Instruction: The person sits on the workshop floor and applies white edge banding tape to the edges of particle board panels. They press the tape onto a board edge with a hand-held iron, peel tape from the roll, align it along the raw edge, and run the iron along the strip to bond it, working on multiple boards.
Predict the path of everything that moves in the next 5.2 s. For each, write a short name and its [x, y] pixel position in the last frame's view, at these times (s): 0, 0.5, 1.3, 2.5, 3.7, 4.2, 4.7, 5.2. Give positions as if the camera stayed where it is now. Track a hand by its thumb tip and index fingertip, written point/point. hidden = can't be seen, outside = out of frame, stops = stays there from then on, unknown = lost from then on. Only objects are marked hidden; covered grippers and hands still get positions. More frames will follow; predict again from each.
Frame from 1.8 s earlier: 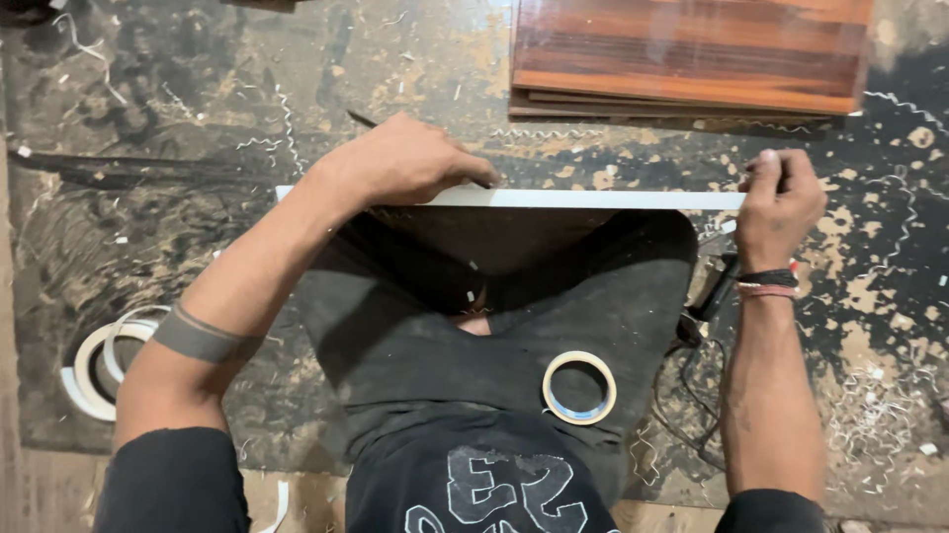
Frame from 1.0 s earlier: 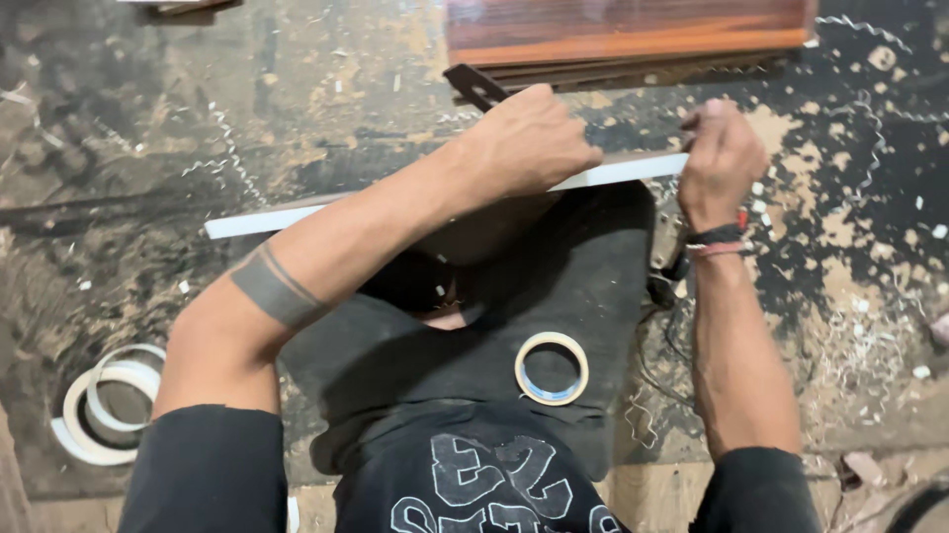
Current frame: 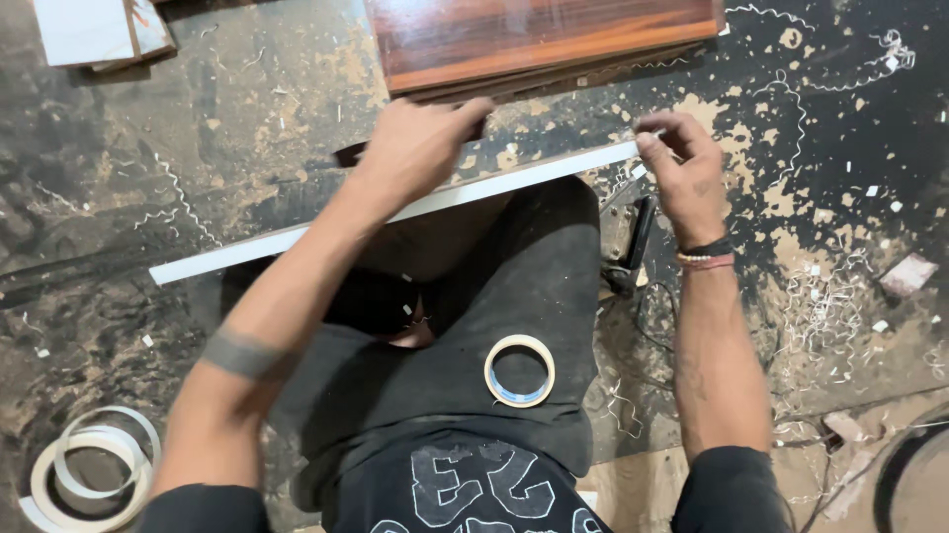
wood-grain board with white banded edge: [430, 210] [416, 216] [243, 267] [262, 255] [205, 303] [232, 287] [281, 255] [598, 134]
flat dark metal plane blade: [353, 154] hidden hidden [511, 93] [246, 157] [185, 185] [501, 182] hidden
left hand: [455, 131]/[483, 107] [306, 228]/[312, 194] [239, 258]/[189, 249] [251, 255]/[217, 236] [256, 251]/[223, 234] [276, 242]/[217, 237] [232, 257]/[218, 241] [373, 248]/[344, 206]
right hand: [656, 130]/[654, 120] [668, 113]/[675, 104] [489, 149]/[470, 142] [487, 162]/[453, 168] [294, 211]/[279, 216] [220, 195]/[204, 199] [435, 220]/[427, 186] [537, 167]/[519, 152]

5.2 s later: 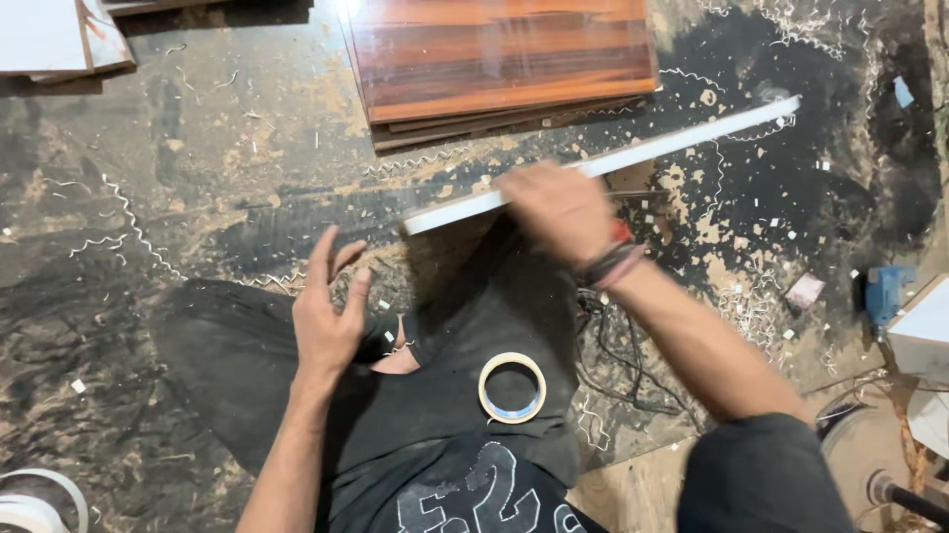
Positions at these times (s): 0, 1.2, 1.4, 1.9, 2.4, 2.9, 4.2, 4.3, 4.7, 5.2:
wood-grain board with white banded edge: [608, 169] [742, 157] stops
flat dark metal plane blade: hidden [525, 275] [545, 264] [544, 279] [542, 300] stops
coil of white edge banding: [37, 506] [37, 506] [37, 506] [37, 506] outside [143, 518] [169, 456] [173, 457] [165, 446] [156, 449]
wood-grain board with raw edge: [504, 53] [504, 53] [504, 53] [504, 53] [504, 53] [504, 53] [504, 53] [509, 33] [488, 56] [469, 88]
left hand: [362, 274]/[332, 231] [371, 323]/[364, 308] [338, 300]/[335, 287] [79, 478]/[40, 484] [212, 299]/[200, 287] [360, 331]/[324, 295] [331, 334]/[329, 323] [328, 351]/[333, 334] [274, 321]/[280, 298] [214, 275]/[208, 278]
right hand: [521, 197]/[505, 183] [530, 287]/[535, 251] [547, 254]/[554, 233] [364, 298]/[347, 280] [300, 355]/[258, 305] [412, 234]/[399, 221] [407, 165]/[414, 111] [453, 152]/[465, 82] [447, 218]/[443, 141] [478, 164]/[452, 110]

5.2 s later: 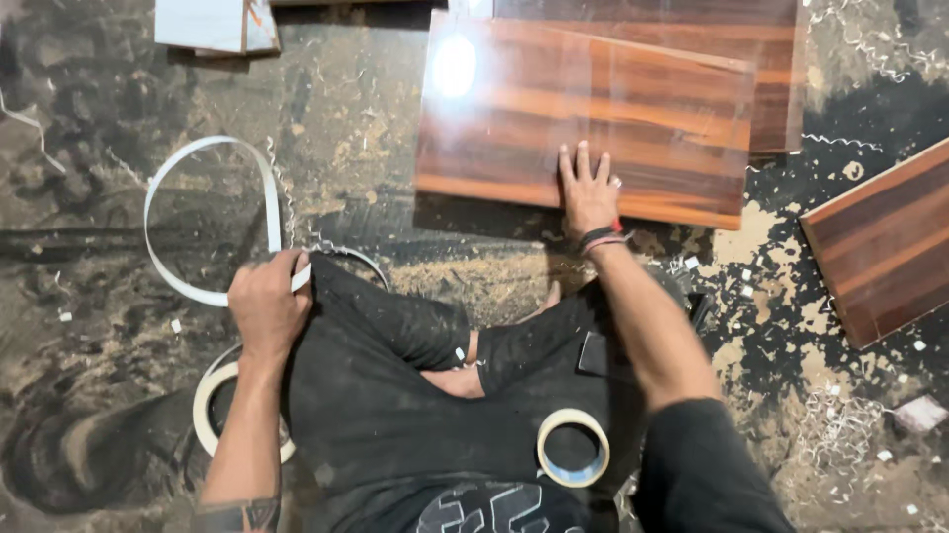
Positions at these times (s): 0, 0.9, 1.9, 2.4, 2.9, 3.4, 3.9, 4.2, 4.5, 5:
coil of white edge banding: [225, 403] [226, 411] [212, 440] [220, 415] [224, 415] [229, 413] [229, 402] [221, 404] [258, 415] [244, 419]
wood-grain board with raw edge: [584, 121] [569, 260] [630, 200] [618, 206] [621, 211] [566, 199] [596, 230] [575, 237] [489, 267] [482, 276]
left hand: [305, 255]/[299, 256] [318, 252]/[312, 252] [426, 208]/[411, 172] [338, 213]/[320, 186] [337, 215]/[317, 189] [322, 214]/[293, 200] [296, 231]/[280, 218] [289, 246]/[256, 224] [318, 276]/[289, 256] [474, 382]/[475, 357]
right hand: [572, 193]/[559, 135] [477, 226]/[487, 210] [796, 224]/[785, 186] [803, 236]/[790, 196] [786, 231]/[783, 193] [588, 193]/[638, 167] [513, 225]/[508, 192] [583, 233]/[587, 213] [495, 263]/[495, 245] [594, 412]/[606, 388]

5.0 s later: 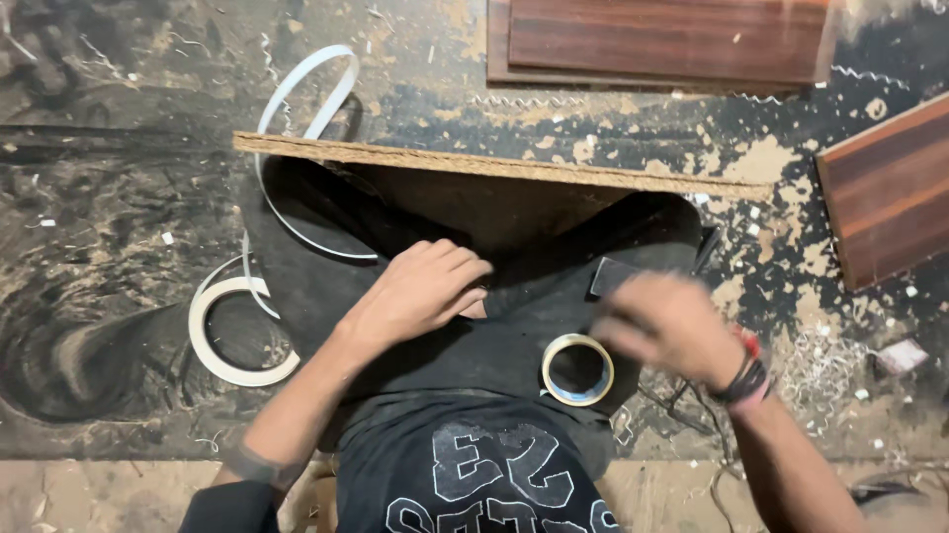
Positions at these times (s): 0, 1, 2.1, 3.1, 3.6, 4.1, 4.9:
masking tape roll: [577, 370] [671, 245] [697, 157] [609, 220] [560, 224] [559, 215] [548, 225]
wood-grain board with raw edge: [501, 175] [501, 175] [479, 117] [475, 153] [483, 161] [589, 172] [593, 184]
left hand: [480, 300]/[482, 276] [680, 219]/[689, 203] [661, 133]/[680, 115] [688, 160]/[691, 135] [443, 172]/[444, 140] [548, 184]/[555, 159] [557, 160]/[543, 145]
right hand: [598, 334]/[611, 312] [664, 248]/[658, 253] [702, 137]/[686, 165] [638, 205]/[626, 194] [561, 231]/[556, 212] [547, 232]/[548, 210] [558, 189]/[541, 218]

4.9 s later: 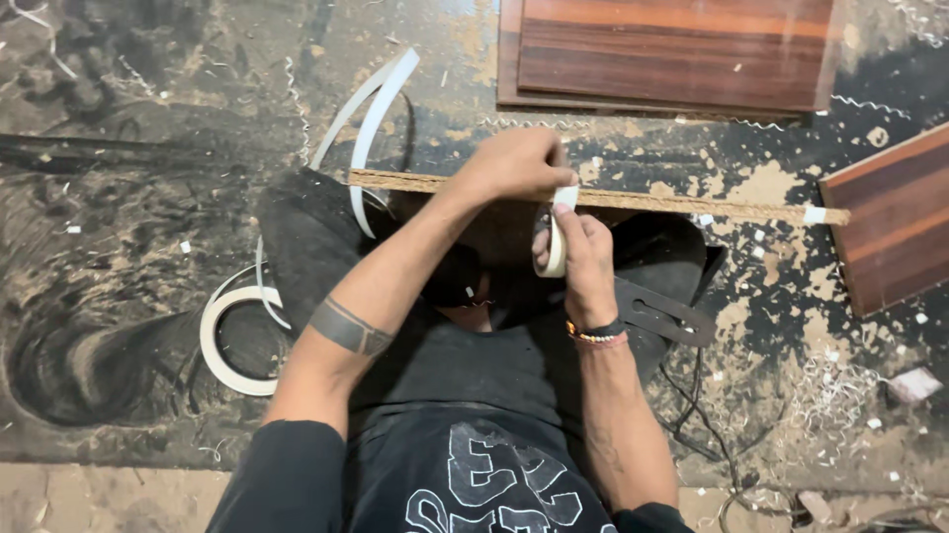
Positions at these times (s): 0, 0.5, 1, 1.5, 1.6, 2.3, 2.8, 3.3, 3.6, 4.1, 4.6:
masking tape roll: [553, 241] [553, 219] [549, 233] [546, 238] [528, 249] [584, 386] stops
wood-grain board with raw edge: [598, 203] [604, 180] [605, 183] [606, 184] [606, 190] [599, 194] [583, 210] [592, 207] [597, 202] [571, 205] [577, 206]
left hand: [563, 179]/[550, 165] [539, 184]/[565, 167] [575, 196]/[553, 176] [575, 193]/[554, 176] [576, 197]/[554, 178] [566, 196]/[571, 163] [342, 141]/[385, 97] [361, 180]/[394, 162] [217, 54]/[190, 57] [393, 180]/[389, 146] [318, 218]/[335, 157]
right hand: [564, 207]/[546, 235] [571, 188]/[551, 214] [574, 195]/[548, 215] [569, 198]/[564, 224] [551, 195]/[546, 225] [564, 428]/[569, 400] [596, 245]/[618, 186] [586, 208]/[588, 183] [579, 199]/[586, 172] [574, 196]/[587, 170] [554, 382]/[574, 358]

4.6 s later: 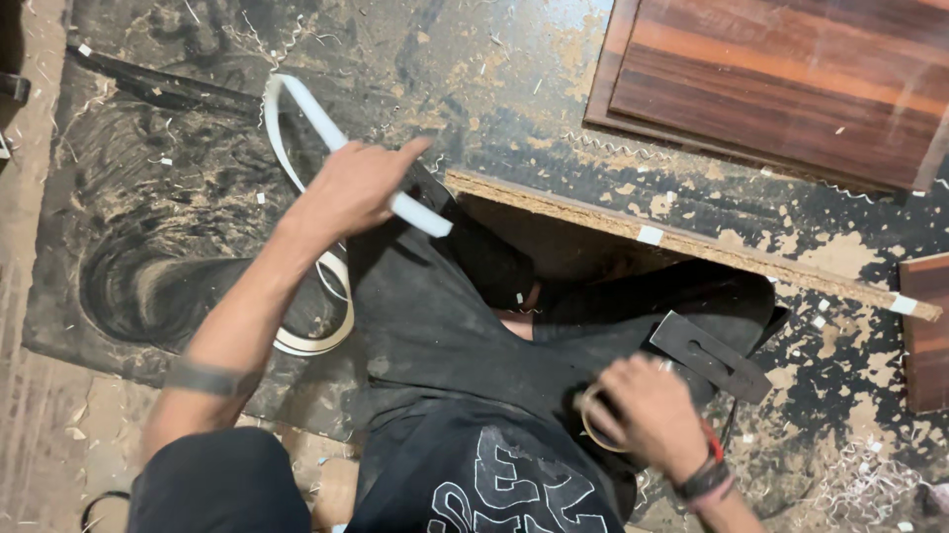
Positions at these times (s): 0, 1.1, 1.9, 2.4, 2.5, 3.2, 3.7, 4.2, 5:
masking tape roll: [608, 416] [560, 243] [562, 236] [561, 232] [562, 228] [546, 229] [529, 292] [624, 411] [626, 411]
coil of white edge banding: [311, 303] [299, 284] [299, 284] [299, 284] [299, 284] [299, 284] [299, 284] [299, 284] [337, 305]
wood-grain board with raw edge: [687, 249] [687, 249] [755, 240] [750, 239] [752, 231] [755, 226] [762, 221] [743, 250] [695, 240]
left hand: [389, 197]/[418, 142] [551, 223]/[562, 197] [588, 169]/[581, 151] [570, 182]/[578, 169] [546, 196]/[580, 171] [577, 190]/[564, 167] [575, 181]/[573, 154] [482, 186]/[499, 156] outside
right hand: [582, 405]/[607, 385] [562, 260]/[595, 243] [571, 206]/[583, 201] [569, 207]/[584, 206] [573, 200]/[585, 198] [571, 190]/[563, 189] [539, 285]/[542, 267] [625, 447]/[627, 379] [656, 238]/[679, 224]

